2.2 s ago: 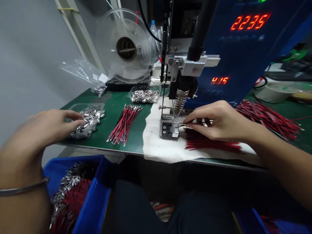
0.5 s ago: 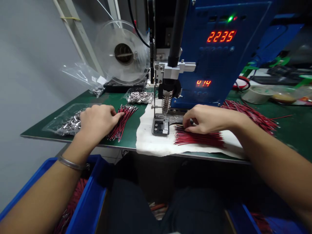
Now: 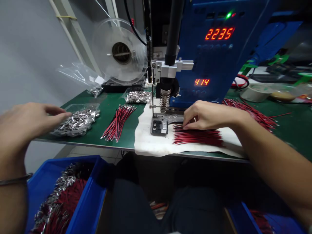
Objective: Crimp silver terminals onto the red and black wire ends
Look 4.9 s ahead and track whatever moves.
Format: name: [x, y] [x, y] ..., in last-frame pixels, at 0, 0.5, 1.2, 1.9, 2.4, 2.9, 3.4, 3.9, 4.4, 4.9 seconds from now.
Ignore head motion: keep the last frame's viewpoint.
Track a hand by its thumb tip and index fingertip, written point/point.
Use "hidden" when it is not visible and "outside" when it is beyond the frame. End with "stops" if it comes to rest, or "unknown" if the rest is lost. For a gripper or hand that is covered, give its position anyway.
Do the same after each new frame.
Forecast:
red and black wire pair: hidden [189, 126] [180, 120] stops
small silver terminal: hidden [79, 116] [156, 114] [161, 118] stops
left hand: [78, 115]/[68, 118] [81, 116]/[77, 119] [158, 113]/[155, 113] [161, 118]/[160, 118] stops
right hand: [187, 128]/[185, 131] [187, 125]/[182, 128] [171, 121]/[173, 123] [170, 120]/[170, 123] stops

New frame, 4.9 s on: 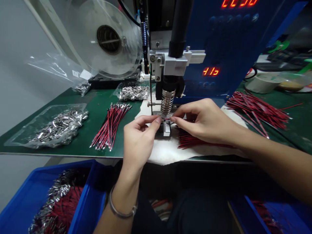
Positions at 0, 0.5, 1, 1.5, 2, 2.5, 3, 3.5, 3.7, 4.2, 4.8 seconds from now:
left hand: [163, 118]/[162, 117] [162, 118]/[162, 118] [162, 119]/[162, 119] [163, 118]/[161, 119] [161, 116]/[161, 120] [162, 117]/[160, 122] [151, 109]/[155, 125] [150, 109]/[151, 129] [153, 109]/[151, 130] [150, 110]/[150, 129] [135, 107]/[150, 126]

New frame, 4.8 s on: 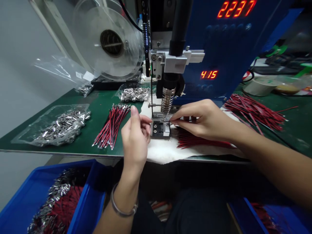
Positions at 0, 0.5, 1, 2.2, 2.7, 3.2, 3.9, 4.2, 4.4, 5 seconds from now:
red and black wire pair: [184, 120] [187, 140] [110, 116] hidden hidden hidden hidden hidden hidden hidden
small silver terminal: [165, 122] [169, 130] [112, 91] hidden hidden hidden hidden hidden hidden hidden
red and black wire pair: hidden hidden hidden [193, 127] [191, 127] [184, 121] stops
small silver terminal: hidden hidden hidden hidden [61, 117] [140, 107] [158, 117] [158, 118] [157, 117] [155, 113]
left hand: [136, 107]/[151, 126] [198, 146]/[202, 143] [113, 108]/[110, 115] [71, 130]/[66, 131] [64, 116]/[55, 120] [140, 109]/[138, 112] [160, 119]/[156, 115] [160, 119]/[157, 117] [160, 118]/[155, 115] [157, 114]/[156, 113]
right hand: [175, 122]/[171, 124] [185, 141]/[186, 141] [189, 125]/[186, 127] [192, 128]/[186, 133] [186, 125]/[181, 126] [175, 123]/[172, 124] stops

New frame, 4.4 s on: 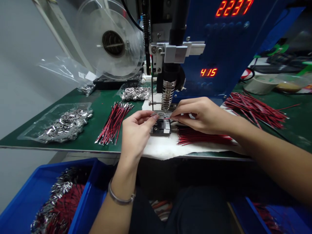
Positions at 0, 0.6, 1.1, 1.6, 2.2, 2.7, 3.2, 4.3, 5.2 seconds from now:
small silver terminal: [157, 114] [155, 111] [160, 115] [163, 115] stops

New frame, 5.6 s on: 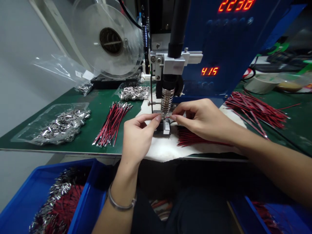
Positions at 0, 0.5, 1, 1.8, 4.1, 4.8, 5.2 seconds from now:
red and black wire pair: [183, 116] [183, 117] [183, 117] [183, 117] [184, 118] [178, 138] [110, 120]
small silver terminal: [163, 116] [163, 116] [163, 117] [163, 117] [165, 119] [160, 117] [110, 97]
left hand: [162, 116]/[161, 115] [163, 115]/[161, 117] [162, 117]/[160, 118] [159, 113]/[155, 117] [106, 100]/[133, 107] [178, 147]/[179, 140] [110, 113]/[110, 118]
right hand: [174, 117]/[172, 120] [174, 119]/[170, 120] [175, 120]/[170, 122] [175, 120]/[171, 122] [175, 120]/[170, 122] [172, 131]/[166, 130] [192, 126]/[189, 128]

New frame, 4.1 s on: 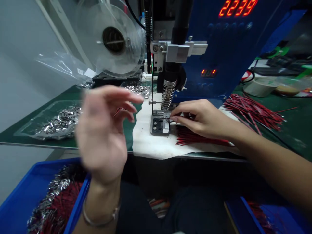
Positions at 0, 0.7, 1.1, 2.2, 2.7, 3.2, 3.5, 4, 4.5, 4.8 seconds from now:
red and black wire pair: [184, 118] [177, 136] [111, 118] hidden hidden hidden hidden hidden hidden hidden
small silver terminal: [165, 118] [160, 115] [112, 95] hidden hidden hidden hidden hidden hidden hidden
red and black wire pair: hidden hidden hidden hidden hidden hidden hidden [191, 126] [191, 125] [186, 121]
small silver terminal: hidden hidden hidden hidden hidden [65, 107] [130, 109] [155, 110] [158, 114] [161, 116]
left hand: [110, 97]/[135, 105] [177, 145]/[178, 138] [111, 111]/[111, 115] [74, 125]/[68, 122] [74, 124]/[67, 122] [70, 110]/[59, 113] [133, 110]/[129, 110] [156, 109]/[154, 110] [159, 113]/[158, 113] [162, 117]/[160, 115]
right hand: [174, 119]/[170, 121] [171, 128]/[166, 127] [191, 126]/[189, 127] unknown

